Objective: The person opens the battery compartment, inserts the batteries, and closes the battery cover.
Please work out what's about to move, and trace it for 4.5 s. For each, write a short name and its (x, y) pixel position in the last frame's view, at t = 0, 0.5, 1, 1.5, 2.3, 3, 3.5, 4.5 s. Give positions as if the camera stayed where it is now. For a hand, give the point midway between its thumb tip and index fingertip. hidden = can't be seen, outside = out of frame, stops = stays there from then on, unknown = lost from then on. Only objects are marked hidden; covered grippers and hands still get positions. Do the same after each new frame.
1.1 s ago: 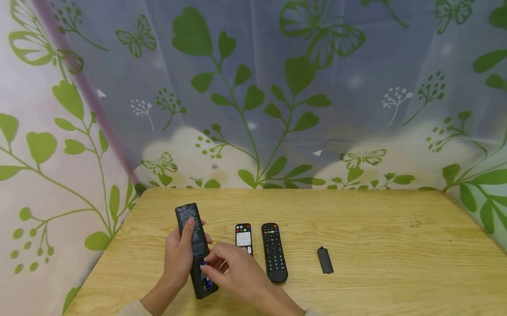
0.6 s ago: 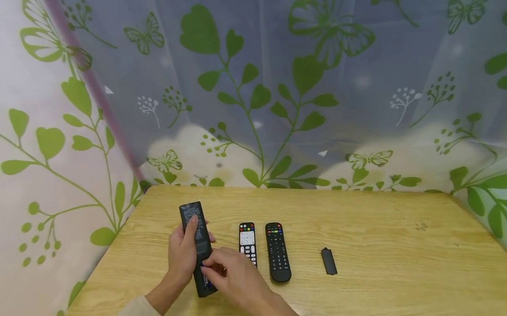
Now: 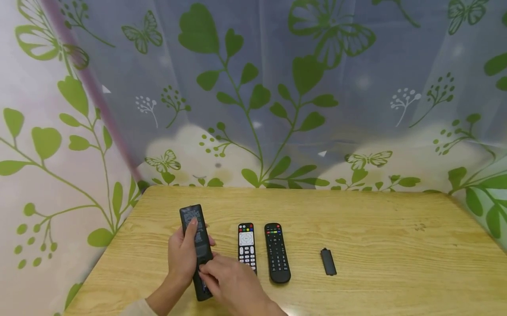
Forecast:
black battery cover: (328, 262) (328, 262) (328, 262) (328, 262) (328, 262) (333, 260) (329, 259) (210, 277)
right hand: (203, 267) (203, 272) (201, 271) (210, 268) (319, 240) (322, 252) (314, 244) (209, 255)

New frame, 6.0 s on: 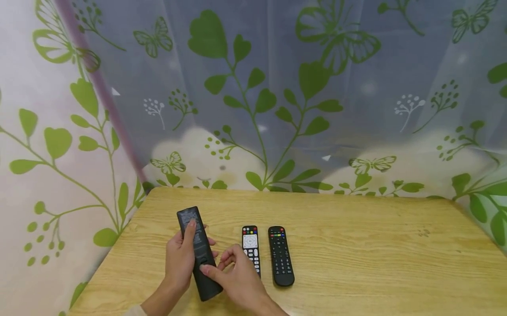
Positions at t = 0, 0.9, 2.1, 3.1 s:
left hand: (202, 218) (197, 217) (201, 235) (200, 241)

